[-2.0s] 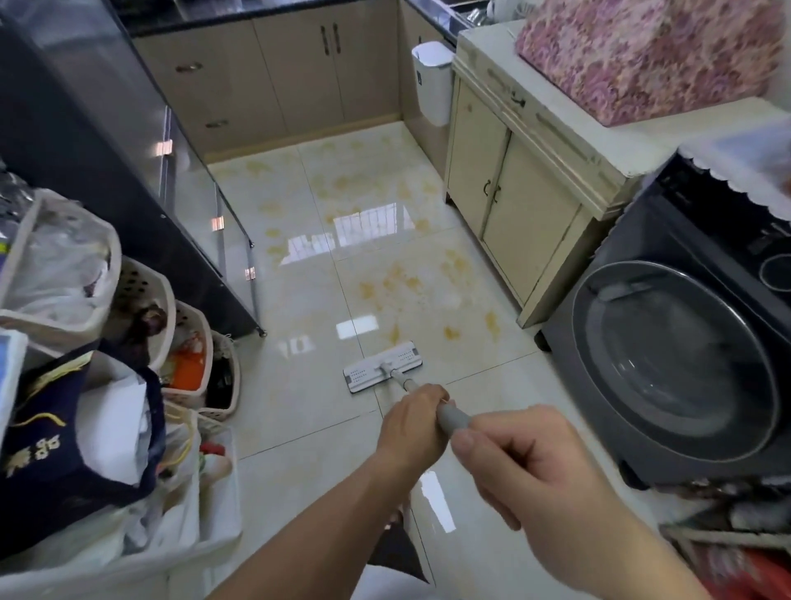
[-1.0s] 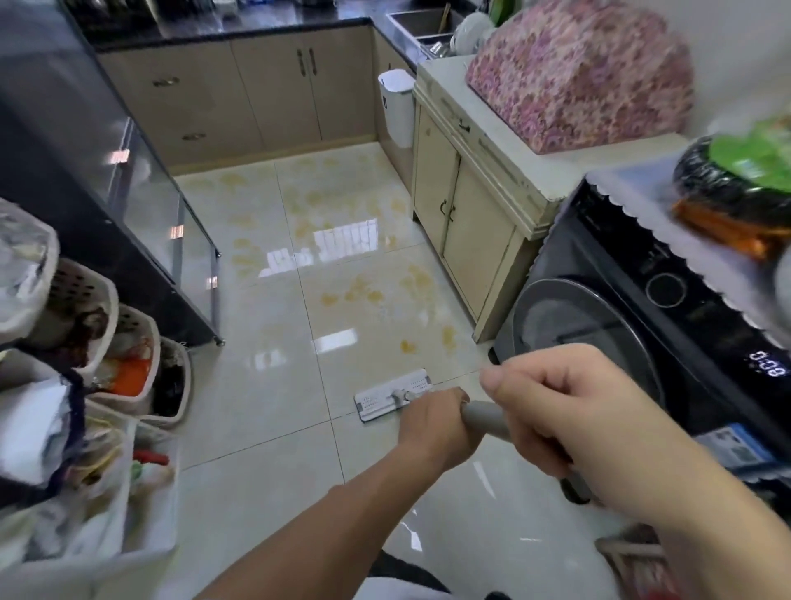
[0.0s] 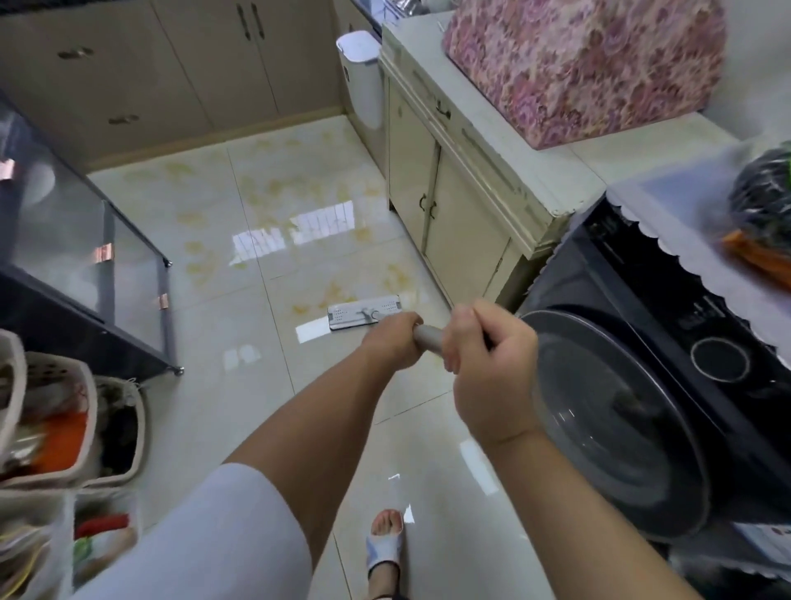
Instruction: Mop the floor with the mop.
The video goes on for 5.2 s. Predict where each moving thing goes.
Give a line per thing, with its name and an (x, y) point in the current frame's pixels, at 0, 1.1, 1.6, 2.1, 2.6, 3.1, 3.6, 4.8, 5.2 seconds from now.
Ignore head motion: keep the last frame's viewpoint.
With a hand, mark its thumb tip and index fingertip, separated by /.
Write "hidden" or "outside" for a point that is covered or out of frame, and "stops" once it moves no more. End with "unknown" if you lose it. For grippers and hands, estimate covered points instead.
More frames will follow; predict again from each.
flat mop with grey handle: (368, 314) (559, 441) (482, 272) (603, 462) (594, 428) (627, 466) (679, 555) (493, 238) (497, 238)
left hand: (430, 337)/(426, 334) (572, 477)/(580, 473) (498, 332)/(501, 322) (628, 489)/(617, 473) (603, 484)/(613, 476) (628, 487)/(631, 494) (675, 538)/(668, 537) (534, 301)/(524, 296) (536, 301)/(544, 293)
right hand: (462, 305)/(465, 354) outside (584, 301)/(588, 347) outside outside outside outside (639, 179)/(636, 239) (695, 161)/(721, 176)

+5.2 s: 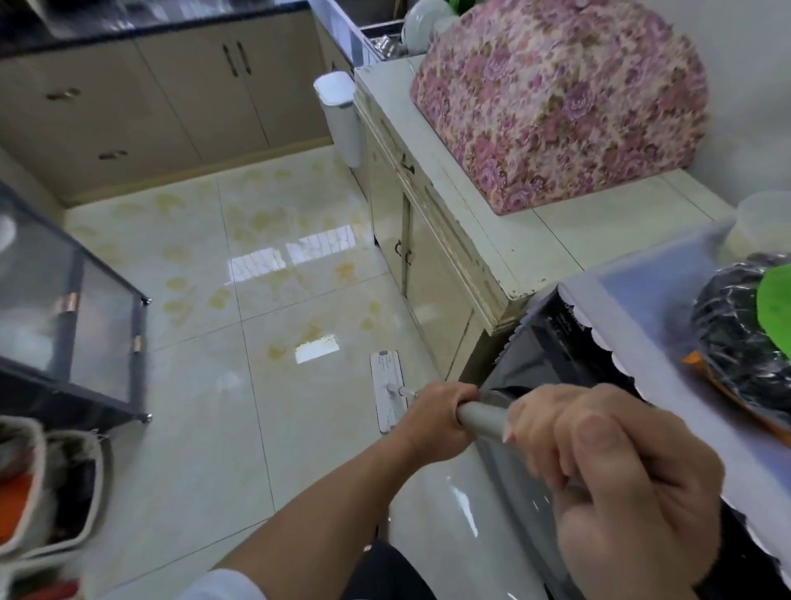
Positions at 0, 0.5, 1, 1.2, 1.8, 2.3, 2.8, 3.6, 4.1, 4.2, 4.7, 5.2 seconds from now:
flat mop with grey handle: (391, 390) (334, 229) (332, 195) (352, 191) (360, 230) (398, 413) (349, 530) (247, 267) (183, 367) (176, 405) (144, 534) (161, 520)
left hand: (471, 420)/(473, 420) (400, 295)/(398, 291) (412, 266)/(405, 252) (408, 255)/(410, 246) (428, 289)/(424, 291) (481, 437)/(470, 445) (425, 526)/(419, 540) (329, 309)/(334, 301) (299, 395)/(303, 390) (297, 424)/(300, 419) (290, 490)/(287, 502) (307, 473)/(300, 463)
right hand: (565, 406)/(575, 475) (391, 240)/(384, 272) (399, 85)/(370, 104) (396, 152)/(387, 186) (396, 214)/(398, 261) (533, 432)/(527, 519) outside (286, 268)/(269, 287) (122, 376)/(154, 424) (113, 454)/(76, 529) outside (184, 589)/outside

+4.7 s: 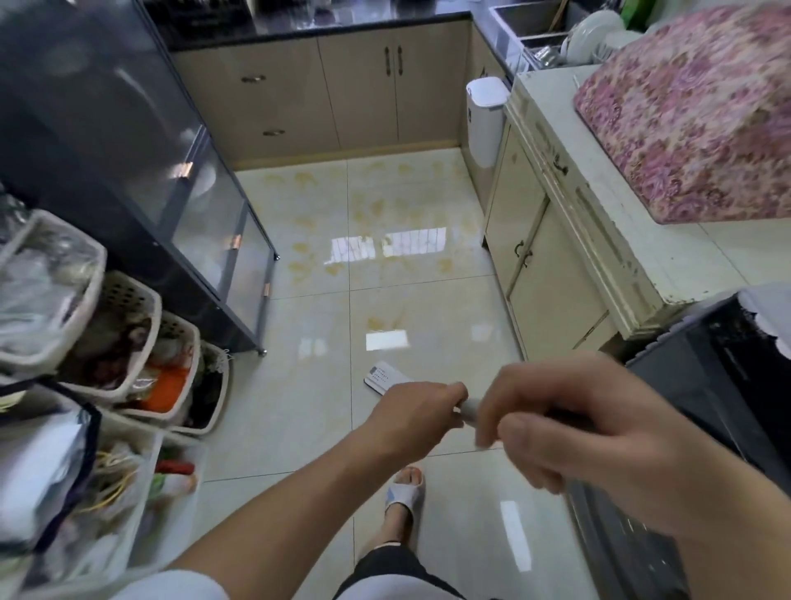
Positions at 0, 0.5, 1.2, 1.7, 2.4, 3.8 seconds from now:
flat mop with grey handle: (392, 384) (399, 380) (341, 213) (332, 313) (339, 431) outside
left hand: (451, 408)/(448, 416) (469, 397)/(462, 388) (388, 260)/(393, 258) (411, 342)/(409, 350) (447, 448)/(449, 440) outside
right hand: (498, 417)/(488, 448) (554, 368)/(559, 435) (386, 196)/(390, 234) (387, 233)/(406, 294) (507, 422)/(496, 517) outside

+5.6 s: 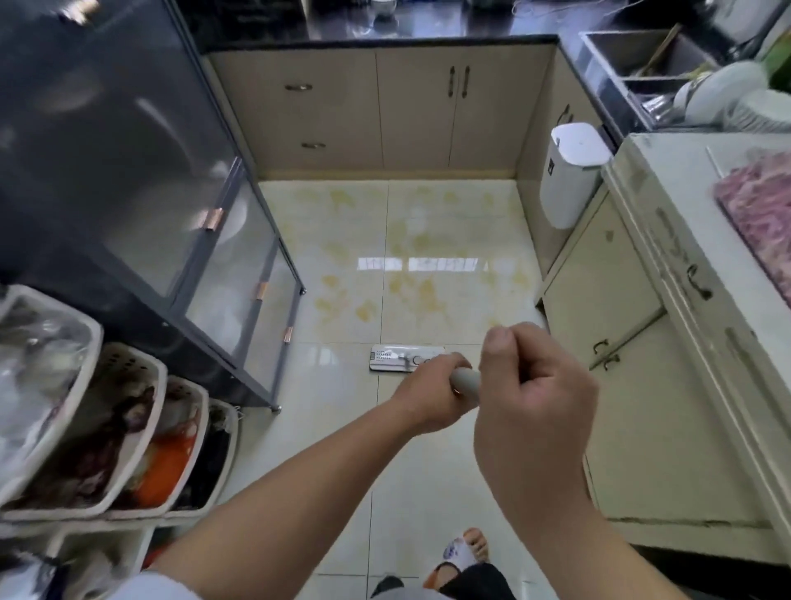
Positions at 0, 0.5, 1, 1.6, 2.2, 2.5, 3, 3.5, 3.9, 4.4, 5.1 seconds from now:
flat mop with grey handle: (409, 359) (415, 146) (416, 127) (508, 234) (518, 199) (499, 157) (582, 208) (596, 200) (567, 140) (571, 102) (544, 108)
right hand: (500, 330)/(501, 391) (446, 169)/(445, 192) (447, 119)/(447, 132) (654, 157)/(652, 202) (605, 170)/(594, 208) (547, 150)/(550, 165) (775, 96)/(750, 143) (706, 186)/(691, 218) (595, 148)/(606, 153) (619, 58)/(622, 87) (574, 116)/(577, 130)

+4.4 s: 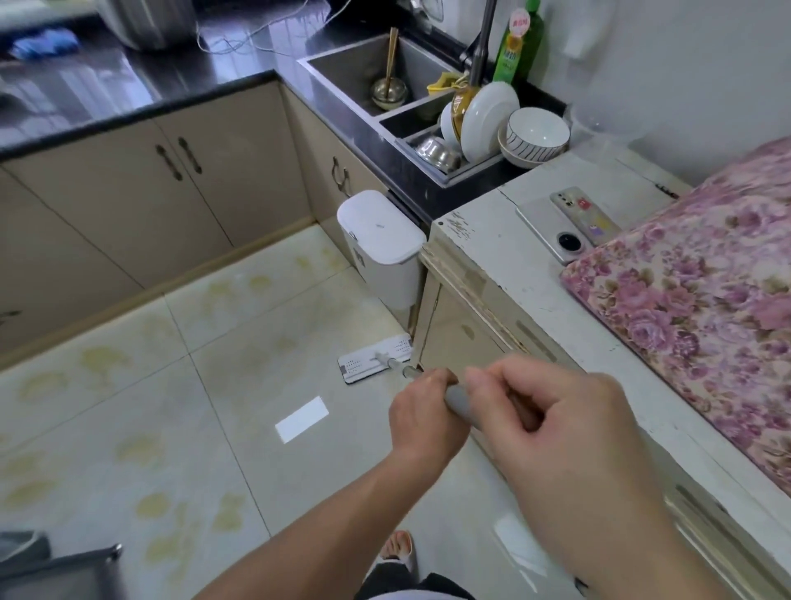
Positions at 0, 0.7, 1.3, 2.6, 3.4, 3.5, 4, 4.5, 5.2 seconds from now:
flat mop with grey handle: (379, 359) (322, 253) (328, 314) outside outside outside outside outside outside
left hand: (457, 394)/(452, 407) (378, 316)/(380, 303) (408, 361)/(404, 362) (526, 552)/(513, 566) outside outside outside outside outside
right hand: (456, 379)/(493, 435) (379, 298)/(396, 324) (442, 277)/(441, 309) outside unknown

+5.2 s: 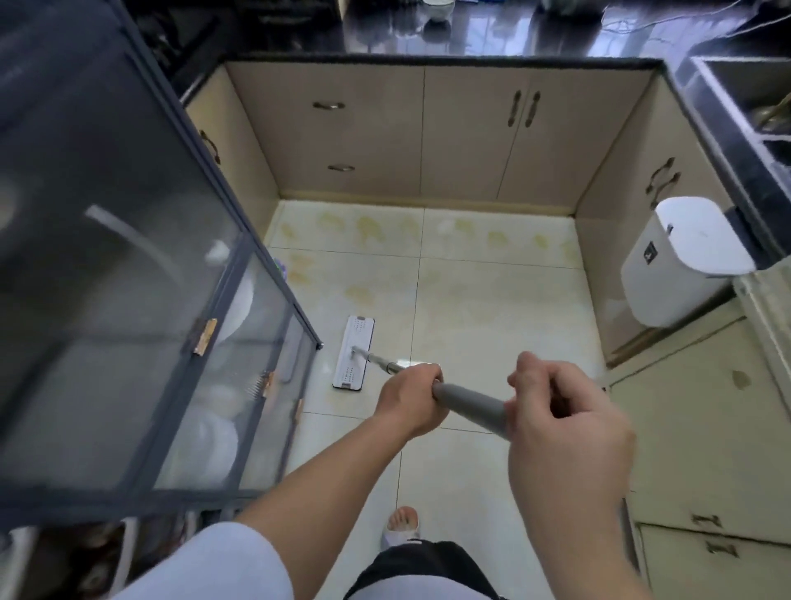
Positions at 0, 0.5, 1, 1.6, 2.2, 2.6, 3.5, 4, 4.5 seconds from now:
flat mop with grey handle: (356, 353) (316, 417) (321, 411) (383, 422) (500, 404) (390, 253) (447, 221) (329, 161) (352, 135)
left hand: (433, 393)/(437, 394) (429, 439)/(432, 442) (440, 410)/(446, 410) (502, 419)/(503, 423) (536, 425)/(525, 426) (445, 292)/(446, 285) (474, 276)/(469, 268) (386, 205)/(384, 207) (395, 182)/(394, 185)
right hand: (525, 355)/(511, 400) (570, 429)/(545, 438) (594, 362)/(565, 387) (729, 381)/(685, 396) (646, 487)/(645, 506) (497, 270)/(476, 257) (556, 195)/(542, 193) (436, 131)/(426, 131) (448, 95)/(440, 96)

